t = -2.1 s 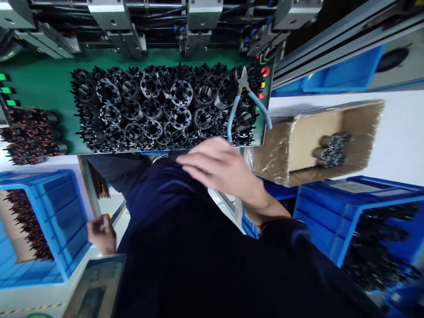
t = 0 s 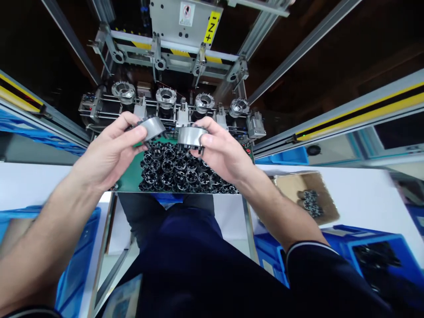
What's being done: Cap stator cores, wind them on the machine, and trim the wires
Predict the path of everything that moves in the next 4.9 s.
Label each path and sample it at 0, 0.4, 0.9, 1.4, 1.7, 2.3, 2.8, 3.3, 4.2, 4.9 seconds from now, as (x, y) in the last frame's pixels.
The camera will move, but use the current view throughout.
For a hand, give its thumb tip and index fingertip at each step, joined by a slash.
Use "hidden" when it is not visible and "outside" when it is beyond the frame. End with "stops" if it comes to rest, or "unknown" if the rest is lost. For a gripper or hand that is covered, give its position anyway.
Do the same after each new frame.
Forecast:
stator core with black caps: (152, 129) (172, 164) (155, 158) (140, 104) (141, 109) (122, 159) (113, 187) (117, 144) (123, 88) (123, 85)
stator core with black caps: (192, 138) (219, 168) (202, 160) (190, 104) (184, 111) (168, 87) (169, 92) stops
left hand: (149, 127)/(139, 127) (178, 159)/(173, 153) (171, 163)/(166, 146) (149, 114)/(142, 100) (150, 113)/(144, 104) (125, 164)/(121, 159) (110, 191)/(114, 190) unknown
right hand: (196, 138)/(195, 132) (223, 177)/(200, 144) (204, 166)/(194, 143) (178, 115)/(185, 104) (176, 118)/(181, 108) (161, 96)/(163, 79) (168, 102)/(167, 90) (149, 126)/(151, 102) (127, 98)/(122, 88) (132, 109)/(127, 84)

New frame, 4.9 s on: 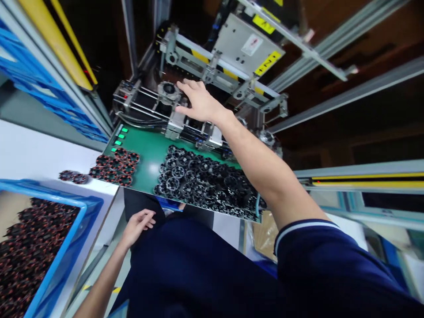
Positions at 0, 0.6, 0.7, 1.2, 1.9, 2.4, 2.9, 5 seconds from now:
stator core with black caps: hidden (228, 177) (229, 177) (238, 128) (243, 129) (279, 163) (292, 183) (184, 203)
stator core with black caps: hidden (243, 181) (246, 181) (277, 145) (294, 154) (336, 185) (324, 195) (280, 131)
left hand: (156, 211)/(155, 215) (234, 185)/(232, 180) (235, 185)/(230, 182) (251, 140)/(241, 122) (260, 134)/(238, 122) (311, 177)/(275, 154) (322, 192)/(293, 176) (192, 205)/(176, 195)
right hand: (175, 109)/(176, 83) (236, 187)/(236, 171) (238, 187)/(238, 171) (268, 152)/(271, 138) (306, 152)/(282, 141) (351, 194)/(305, 162) (331, 202)/(301, 177) (265, 138)/(273, 127)

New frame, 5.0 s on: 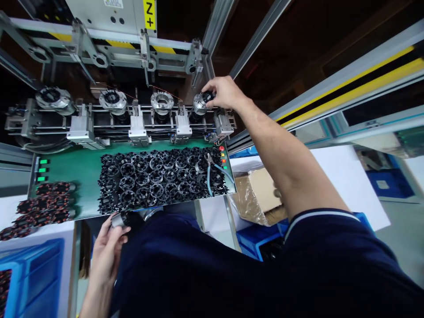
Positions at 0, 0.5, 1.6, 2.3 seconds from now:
stator core with black caps: (123, 221) (135, 209) (126, 203) (164, 99)
stator core with black caps: (207, 97) (207, 97) (159, 135) hidden
left hand: (123, 224)/(116, 214) (127, 212)/(138, 202) (122, 209)/(130, 199) (77, 127)/(45, 98)
right hand: (200, 110)/(203, 95) (207, 108)/(203, 95) (123, 236)/(106, 206) (166, 109)/(161, 94)

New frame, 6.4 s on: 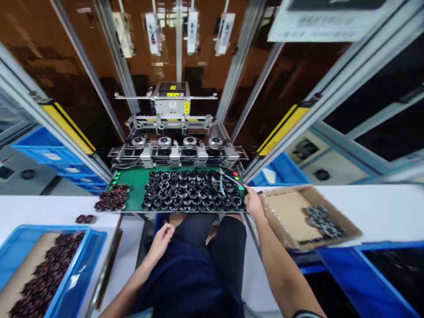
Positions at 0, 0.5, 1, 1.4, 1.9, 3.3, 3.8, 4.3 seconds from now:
steel stator core: hidden hidden hidden (322, 198) (279, 242) (233, 252) (242, 233) (255, 219)
steel stator core: hidden hidden hidden hidden (267, 246) (225, 257) (236, 242) (254, 231)
black plastic pronged cap: hidden hidden hidden hidden hidden hidden (413, 267) (265, 222)
left hand: (176, 225)/(174, 233) (293, 233)/(286, 232) (327, 211)/(323, 203) (339, 210)/(329, 206) (290, 233)/(281, 247) (243, 240)/(240, 256) (244, 220)/(247, 239) (253, 208)/(261, 209)
right hand: (236, 187)/(239, 182) (420, 258)/(407, 250) (406, 254)/(422, 250) (423, 265)/outside (397, 257)/(413, 258) unknown

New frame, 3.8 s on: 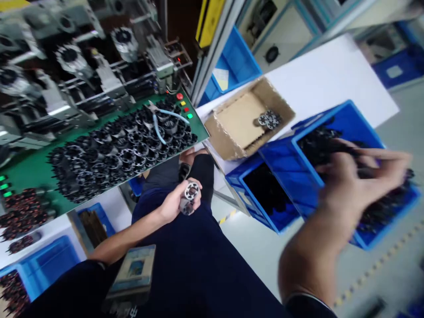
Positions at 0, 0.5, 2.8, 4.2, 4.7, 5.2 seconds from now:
steel stator core: (191, 191) (199, 180) hidden (200, 182) (193, 181) (186, 205)
steel stator core: (187, 206) (199, 201) hidden (208, 197) (198, 209) (189, 192)
black plastic pronged cap: (344, 157) (210, 182) hidden (207, 185) hidden hidden
black plastic pronged cap: hidden (230, 193) (206, 199) (212, 197) hidden hidden
left hand: (190, 179)/(199, 190) (192, 171)/(206, 158) unknown
right hand: (305, 159)/(335, 168) (202, 196)/(212, 170) (198, 213)/(207, 195) (208, 208)/(214, 191) (196, 217)/(199, 196) (267, 189)/(270, 180)

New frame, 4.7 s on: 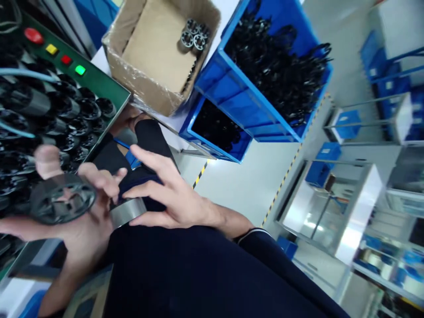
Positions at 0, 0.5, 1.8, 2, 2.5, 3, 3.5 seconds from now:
steel stator core: (63, 199) (140, 198) (108, 173) (98, 179) (115, 176) (124, 177) (99, 163)
steel stator core: (128, 212) (136, 182) (119, 196) (112, 201) (124, 199) (127, 202) (119, 185)
black plastic pronged cap: hidden hidden (91, 177) (81, 182) (98, 179) (112, 177) (85, 165)
black plastic end cap: hidden hidden (130, 170) (116, 176) (129, 178) (135, 181) (112, 159)
black plastic end cap: hidden hidden (147, 166) (137, 167) (147, 176) (141, 188) (141, 175)
black plastic end cap: hidden hidden (152, 184) (156, 180) (159, 179) (154, 186) (162, 186)
left hand: (44, 192)/(72, 174) (127, 176)/(141, 177) (125, 196)/(126, 154) (83, 191)/(125, 161) (97, 179)/(129, 156) (119, 189)/(142, 160) (103, 151)/(115, 148)
right hand: (127, 225)/(123, 195) (217, 132)/(216, 121) (138, 196)/(132, 163) (143, 176)/(127, 150) (140, 177)/(128, 161) (136, 187)/(127, 180) (146, 182)/(149, 184)

